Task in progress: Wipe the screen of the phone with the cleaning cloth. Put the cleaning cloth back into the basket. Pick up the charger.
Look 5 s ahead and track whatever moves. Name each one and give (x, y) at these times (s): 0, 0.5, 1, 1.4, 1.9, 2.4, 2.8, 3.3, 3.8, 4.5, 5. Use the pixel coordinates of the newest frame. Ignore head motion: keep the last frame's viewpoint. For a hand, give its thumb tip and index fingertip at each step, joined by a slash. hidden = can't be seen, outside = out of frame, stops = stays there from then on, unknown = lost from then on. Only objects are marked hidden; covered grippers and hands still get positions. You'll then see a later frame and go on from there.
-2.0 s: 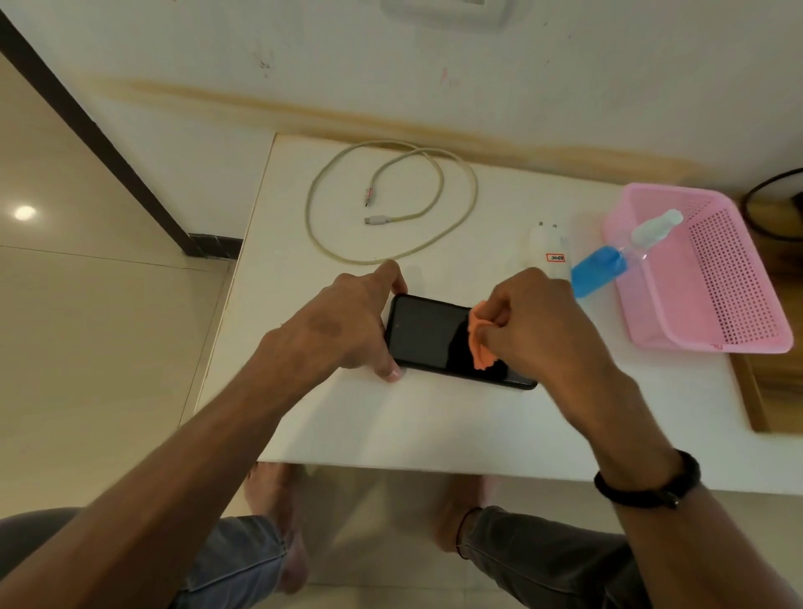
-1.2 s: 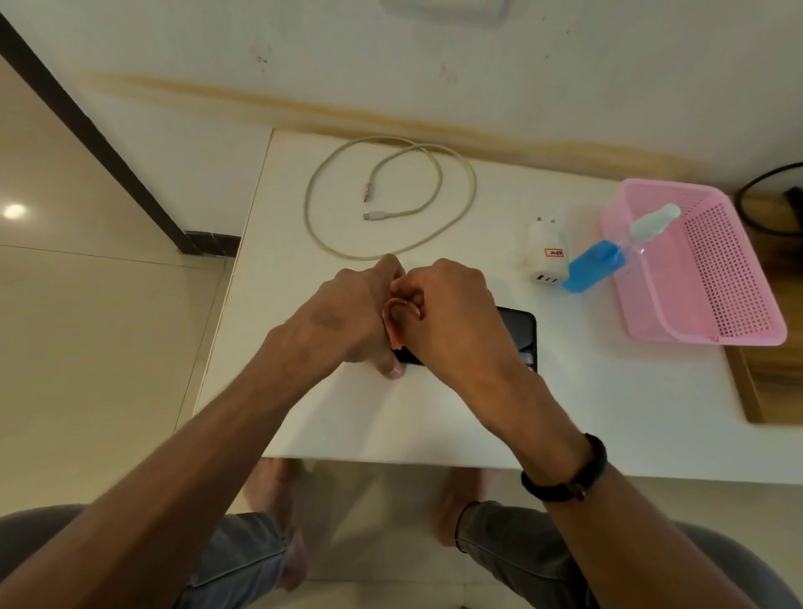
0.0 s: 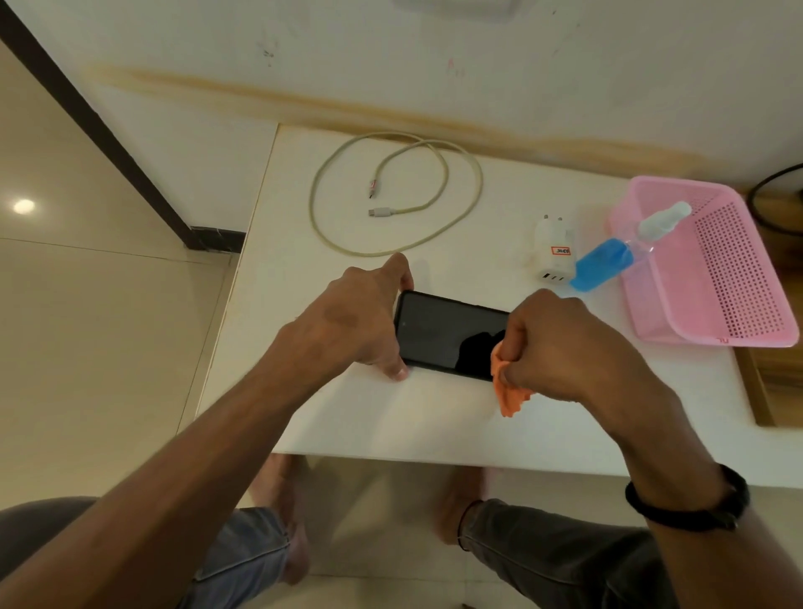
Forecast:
orange cleaning cloth: (506, 382) (416, 373) (421, 283) (458, 251) (436, 242) (468, 237) (564, 293) (587, 362) (611, 327) stops
white charger adapter: (555, 250) (555, 250) (555, 250) (555, 250) (555, 250) (555, 250) (555, 250) (555, 250) (555, 250) (511, 246) (505, 223)
left hand: (406, 376)/(405, 293) (391, 375)/(405, 297) (366, 294)/(388, 242) (456, 207)/(453, 238) (434, 225)/(428, 230) (436, 236)/(437, 234) (552, 291)/(548, 283) (547, 313)/(551, 292) (502, 270)/(490, 247) (486, 273)/(470, 263) (488, 210)/(471, 195)
right hand: (504, 378)/(512, 354) (419, 354)/(419, 345) (432, 277)/(430, 269) (472, 249)/(461, 246) (503, 228)/(505, 225) (511, 232)/(505, 233) (561, 276)/(564, 264) (591, 332)/(590, 298) (516, 281)/(539, 242) (504, 268)/(521, 255) (488, 222)/(513, 209)

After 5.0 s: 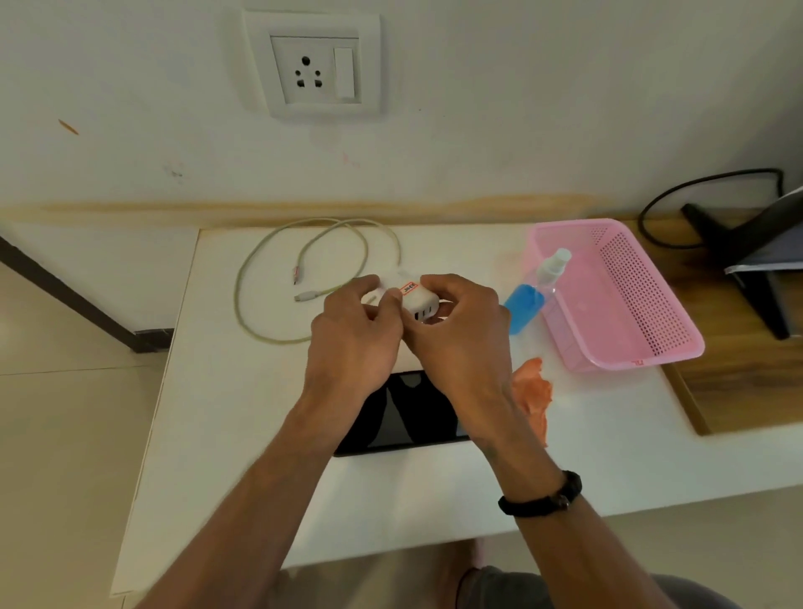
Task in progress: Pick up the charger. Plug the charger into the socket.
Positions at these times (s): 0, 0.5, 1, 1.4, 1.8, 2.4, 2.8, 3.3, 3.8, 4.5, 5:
white charger adapter: (409, 294) (338, 202) (309, 117) (309, 107) (305, 111) (305, 99) stops
off-white charging cable: (266, 339) (266, 339) (266, 339) (266, 339) (266, 339) (266, 339) (266, 339) (292, 334) (224, 335) (209, 355) (183, 364)
left hand: (392, 285)/(379, 271) (343, 221)/(323, 193) (306, 140)/(287, 110) (300, 132)/(282, 99) (285, 132)/(276, 99) (271, 123)/(272, 100) (291, 209)/(293, 211) (291, 300)/(291, 287) (293, 175)/(298, 153) (283, 177)/(300, 138) (279, 176)/(301, 140)
right hand: (393, 296)/(418, 277) (352, 238)/(360, 200) (325, 157)/(336, 109) (329, 153)/(338, 102) (319, 152)/(332, 102) (315, 135)/(329, 90) (342, 176)/(353, 152) (330, 294)/(318, 286) (325, 172)/(320, 178) (302, 134)/(301, 156) (296, 124)/(312, 158)

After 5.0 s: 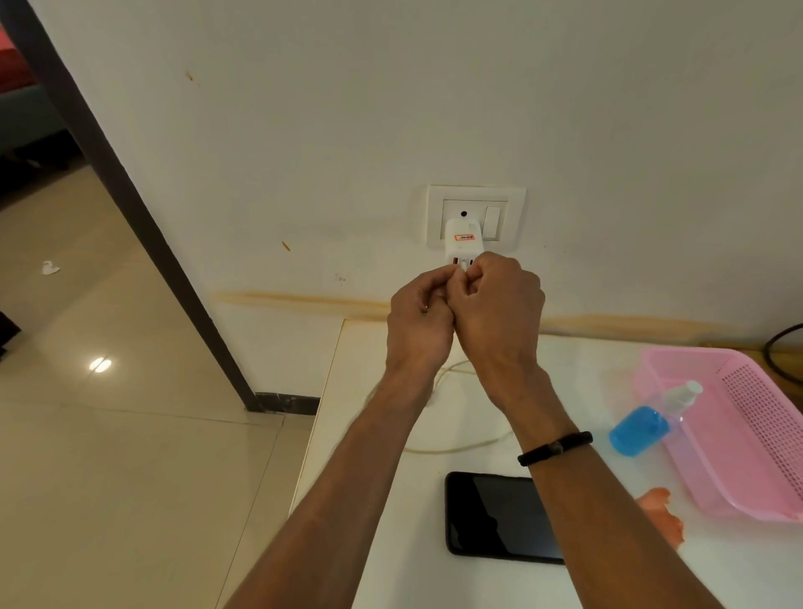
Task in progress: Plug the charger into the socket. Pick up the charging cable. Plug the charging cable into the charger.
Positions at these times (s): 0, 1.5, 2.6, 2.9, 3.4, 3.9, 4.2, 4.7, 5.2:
black smartphone: (509, 517) (509, 517) (509, 517) (509, 517) (509, 517) (504, 511) (498, 525) (517, 518) (596, 520)
off-white charging cable: (430, 451) (431, 560) (388, 507) (432, 513) (402, 576) (364, 442) (377, 436) (357, 547) outside
left hand: (441, 297)/(459, 272) (350, 477)/(381, 484) (397, 373)/(376, 346) (409, 379)/(418, 389) (375, 376)/(423, 397) (407, 463)/(433, 458) (406, 438)/(421, 439) (450, 540)/(457, 522) outside
right hand: (462, 263)/(468, 287) (534, 504)/(535, 462) (527, 389)/(528, 381) (570, 384)/(574, 374) (439, 596)/(433, 536) (546, 561)/(526, 504) (527, 599)/(515, 494) (525, 567)/(534, 523) (633, 570)/(666, 512)

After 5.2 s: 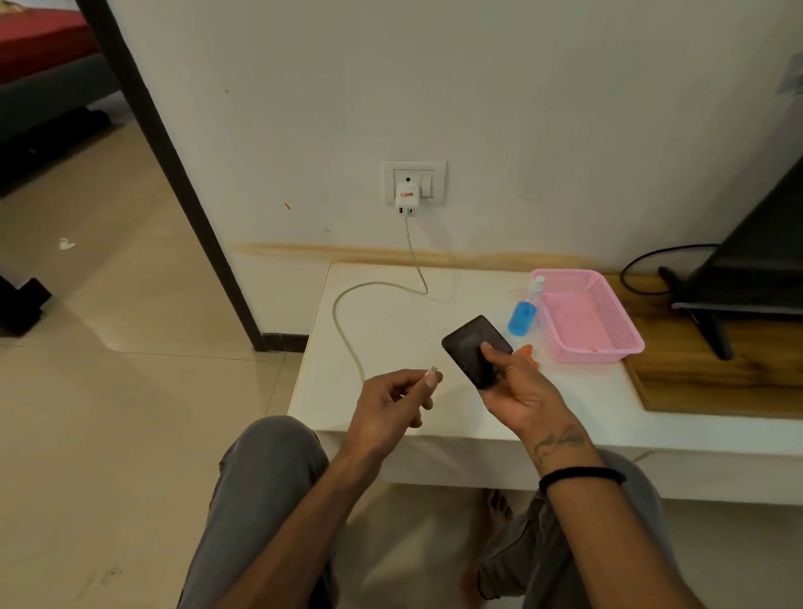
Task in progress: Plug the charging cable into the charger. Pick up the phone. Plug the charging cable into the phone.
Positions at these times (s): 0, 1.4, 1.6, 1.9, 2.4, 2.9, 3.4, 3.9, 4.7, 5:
black smartphone: (479, 353) (473, 337) (467, 337) (456, 339) (446, 318) (426, 341) (426, 350) (393, 352) (406, 322) (424, 323)
left hand: (432, 370)/(441, 377) (448, 384)/(461, 393) (448, 388)/(462, 401) (443, 390)/(457, 403) (444, 385)/(457, 394) (438, 395)/(449, 404) (438, 399)/(449, 408) (419, 384)/(428, 391) (432, 346)/(414, 361) (446, 330)/(434, 312)
right hand: (477, 349)/(510, 338) (512, 330)/(458, 320) (503, 327)/(451, 322) (492, 330)/(438, 329) (488, 311)/(434, 316) (446, 334)/(409, 346) (443, 337)/(406, 354) (429, 342)/(405, 373) (449, 332)/(452, 337) (455, 329)/(456, 312)

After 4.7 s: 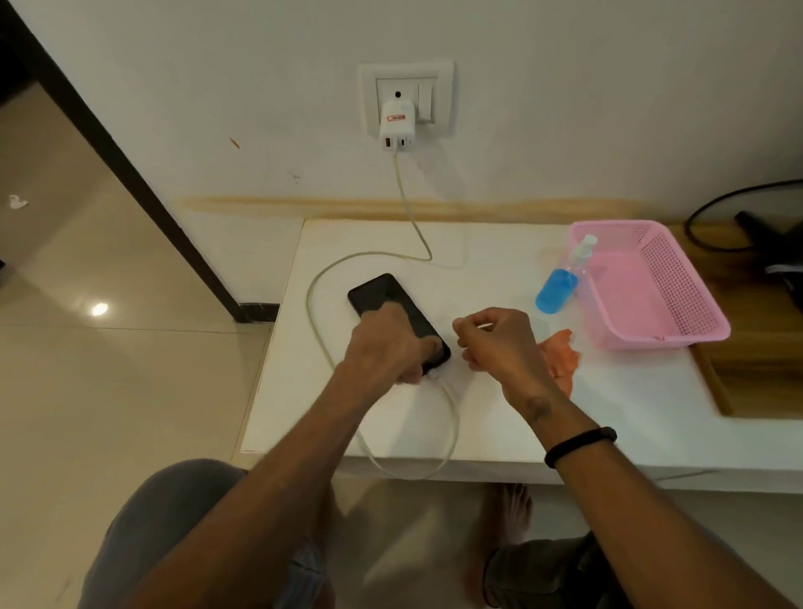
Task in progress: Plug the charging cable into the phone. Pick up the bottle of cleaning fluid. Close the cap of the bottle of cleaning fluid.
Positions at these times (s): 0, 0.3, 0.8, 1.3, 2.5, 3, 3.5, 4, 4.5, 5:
black smartphone: (397, 314) (440, 275) stops
spray bottle of blue fluid: (565, 278) (565, 278) (565, 278) (539, 274) (470, 269) (469, 262) (478, 249) (486, 248) (497, 251) (496, 245)
left hand: (435, 338)/(411, 357) (455, 310)/(438, 286) (483, 248)/(487, 255) (504, 226)/(489, 231) (464, 203)/(462, 195) (454, 194)/(456, 191) (453, 180)/(456, 179) (449, 181)/(465, 178) (466, 183)/(484, 183) (458, 202)/(481, 177)
right hand: (458, 317)/(462, 323) (466, 309)/(467, 286) (560, 239)/(621, 227) (525, 269)/(556, 244) (451, 268)/(478, 236) (459, 250)/(476, 223) (484, 232)/(479, 206) (499, 225)/(474, 221) (510, 228)/(465, 227) (513, 224)/(469, 230)

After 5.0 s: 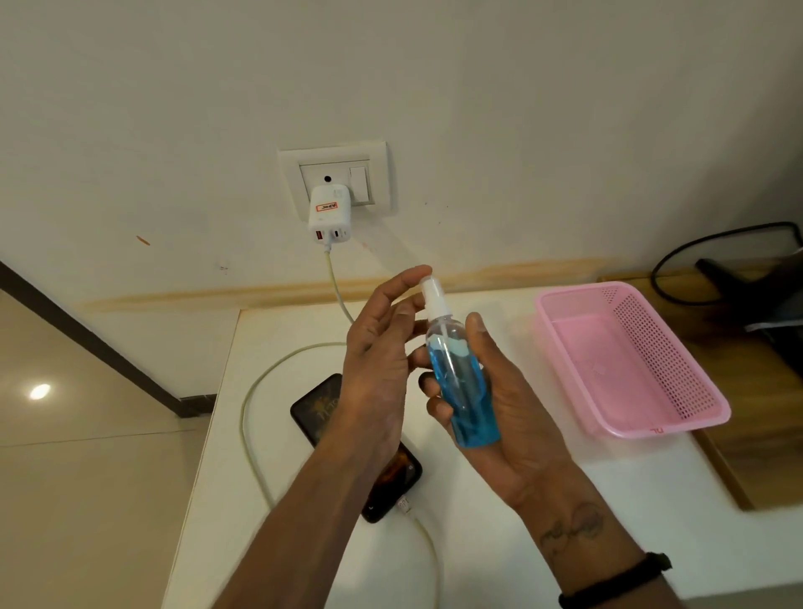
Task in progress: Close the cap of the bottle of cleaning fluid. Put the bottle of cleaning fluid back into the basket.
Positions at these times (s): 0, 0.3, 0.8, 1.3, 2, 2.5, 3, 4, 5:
orange cleaning cloth: (546, 487) (546, 487) (546, 487) (546, 487) (547, 388) (445, 348) (474, 355) (466, 370) (640, 394)
spray bottle of blue fluid: (457, 364) (492, 343) (598, 317) (604, 334) stops
left hand: (407, 304)/(429, 275) (454, 314)/(469, 301) (531, 343)/(543, 317) (527, 362)/(531, 351) (520, 373)/(525, 382) (404, 302)/(440, 323) (454, 324)/(456, 339) (457, 342)/(464, 350) (488, 347)/(495, 343)
right hand: (474, 331)/(423, 339) (495, 319)/(480, 306) (588, 293)/(609, 282) (591, 323)/(613, 308) (595, 310)/(586, 322) (460, 333)/(458, 335) (514, 327)/(522, 313) (480, 355)/(485, 338) (641, 324)/(648, 372)

